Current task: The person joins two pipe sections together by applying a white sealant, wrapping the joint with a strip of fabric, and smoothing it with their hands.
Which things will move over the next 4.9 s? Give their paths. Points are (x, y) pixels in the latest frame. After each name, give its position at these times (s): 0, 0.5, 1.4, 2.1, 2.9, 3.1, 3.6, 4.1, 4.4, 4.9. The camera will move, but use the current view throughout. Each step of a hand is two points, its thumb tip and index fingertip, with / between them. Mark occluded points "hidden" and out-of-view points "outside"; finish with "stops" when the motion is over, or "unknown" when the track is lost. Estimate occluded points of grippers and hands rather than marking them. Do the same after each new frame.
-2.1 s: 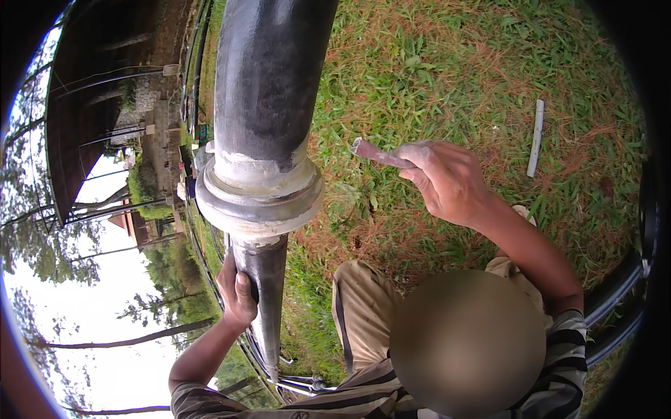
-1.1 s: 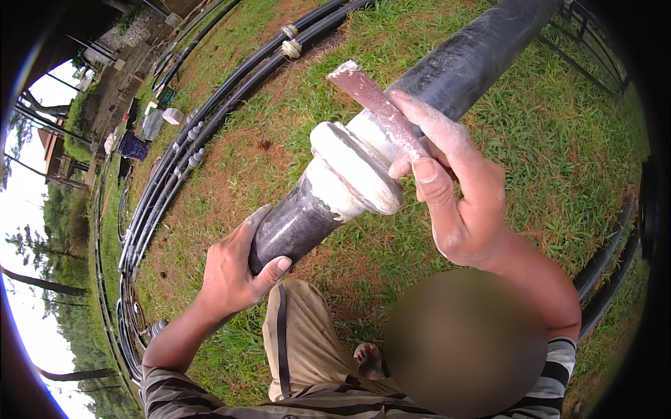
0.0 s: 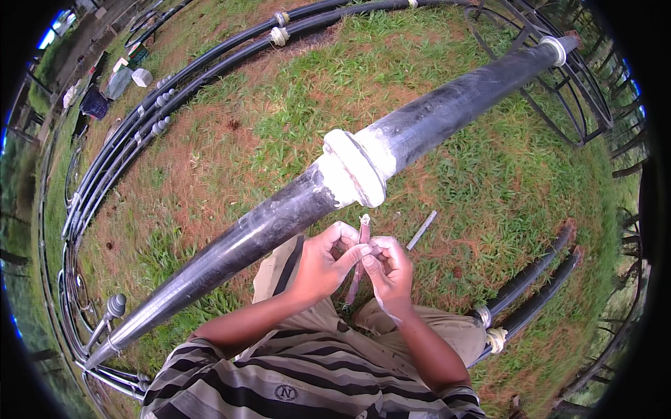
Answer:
reddish-brown sandpaper strip: (360, 262) (395, 266) (372, 216) (379, 219) (369, 222) (387, 207) (367, 226) (389, 212) (373, 215) (395, 199)
left hand: (365, 248)/(362, 247) (393, 271)/(383, 261) (365, 235)/(361, 240) (366, 236)/(369, 247) (357, 235)/(359, 249) (368, 228)/(370, 244) (351, 237)/(358, 252) (363, 228)/(374, 244) (357, 229)/(365, 246) (371, 221)/(381, 240)
right hand: (366, 255)/(367, 246) (425, 219)/(415, 242) (436, 123)/(418, 166) (449, 129)/(428, 168) (442, 134)/(422, 173) (444, 106)/(425, 148) (437, 151)/(422, 188) (455, 122)/(428, 162) (436, 141)/(415, 175) (456, 104)/(434, 148)

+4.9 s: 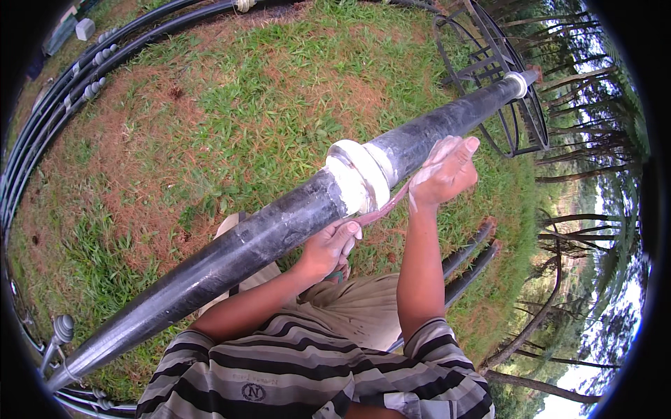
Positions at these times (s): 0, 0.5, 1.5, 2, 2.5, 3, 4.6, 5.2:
reddish-brown sandpaper strip: (384, 211) (357, 225) (377, 218) (361, 228) (380, 200) (365, 225) (368, 224) (359, 232)
left hand: (347, 223)/(354, 240) (334, 229)/(339, 242) (343, 229)/(349, 242) (335, 229)/(341, 243) (349, 227)/(357, 246) (344, 238)/(349, 257) (342, 234)/(347, 253) (329, 237)/(335, 255)
right hand: (467, 151)/(434, 176) (449, 172)/(417, 195) (472, 151)/(436, 173) (450, 163)/(418, 187) (445, 106)/(422, 142) (426, 129)/(408, 160) (442, 132)/(417, 158) (443, 153)/(415, 175)

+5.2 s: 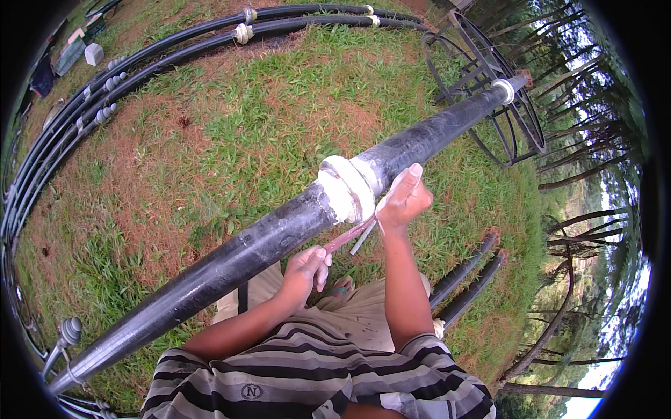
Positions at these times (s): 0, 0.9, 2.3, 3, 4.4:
reddish-brown sandpaper strip: (350, 235) (338, 272) (343, 194) (342, 205) (343, 205)
left hand: (325, 243)/(332, 260) (322, 264)/(317, 264) (346, 158)/(329, 164) (348, 165)/(334, 168) (355, 174)/(338, 177)
right hand: (418, 156)/(398, 180) (368, 267)/(363, 274) (355, 223)/(355, 228) (355, 226)/(354, 233) (360, 224)/(357, 234)

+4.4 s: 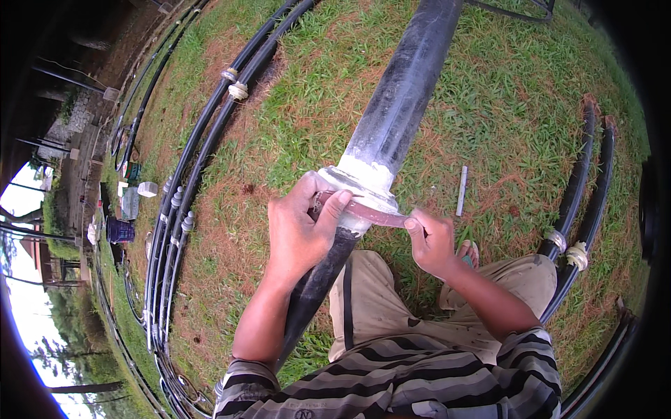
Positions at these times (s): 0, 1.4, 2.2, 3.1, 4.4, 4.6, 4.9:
reddish-brown sandpaper strip: (364, 212) (373, 212) (395, 209) (379, 214) (380, 213) (353, 203) (361, 206)
left hand: (341, 183)/(327, 198) (352, 190)/(342, 200) (370, 205)/(352, 199) (356, 194)/(343, 199) (357, 199)/(346, 201) (338, 180)/(326, 185) (345, 188)/(335, 192)
right hand: (406, 212)/(414, 221) (409, 206)/(412, 215) (419, 211)/(426, 223) (404, 211)/(410, 218) (397, 212)/(397, 215) stops

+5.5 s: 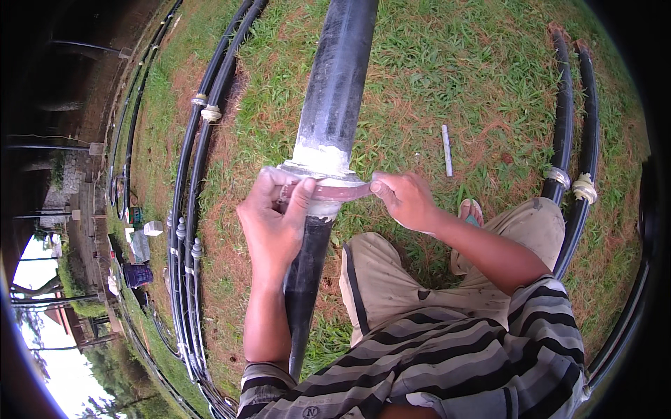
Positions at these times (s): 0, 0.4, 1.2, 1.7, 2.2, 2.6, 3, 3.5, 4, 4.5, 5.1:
reddish-brown sandpaper strip: (333, 193) (319, 191) (333, 188) (382, 88) (426, 32) (414, 36) (418, 43) (395, 39) (406, 41) (375, 182) (366, 186)
left hand: (297, 181)/(288, 188) (292, 176)/(282, 185) (300, 181)/(291, 191) (265, 176)/(253, 171) (364, 228)/(366, 191) (284, 151)/(312, 152) (311, 155)/(298, 161) (294, 152)/(333, 146) (305, 152)/(336, 151) (289, 180)/(316, 183) (346, 194)/(357, 177)
right hand: (371, 188)/(370, 187) (370, 188)/(380, 194) (372, 185)/(381, 195) (413, 129)/(412, 152) (450, 86)/(430, 111) (442, 96)/(425, 125) (448, 98)/(430, 126) (428, 90)/(413, 116) (430, 90)/(415, 102) (385, 188)/(380, 187) (359, 195)/(351, 198)

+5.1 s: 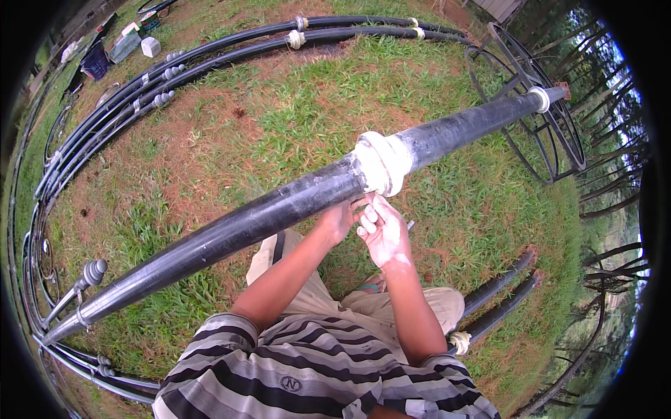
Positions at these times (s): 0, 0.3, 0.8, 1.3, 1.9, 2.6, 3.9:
reddish-brown sandpaper strip: (370, 198) (377, 205) (376, 205) (377, 209) (380, 212) (369, 194) (375, 195)
left hand: (344, 189)/(359, 188) (365, 180)/(383, 178) (350, 187)/(359, 184) (364, 198)/(368, 194) (373, 199)/(392, 196) (340, 165)/(344, 166) (353, 159)/(363, 152)
right hand: (377, 197)/(366, 193) (377, 205)/(371, 202) (386, 202)/(372, 196) (392, 214)/(379, 210) (393, 209)/(374, 204) (373, 194)/(368, 194) (377, 192)/(371, 195)

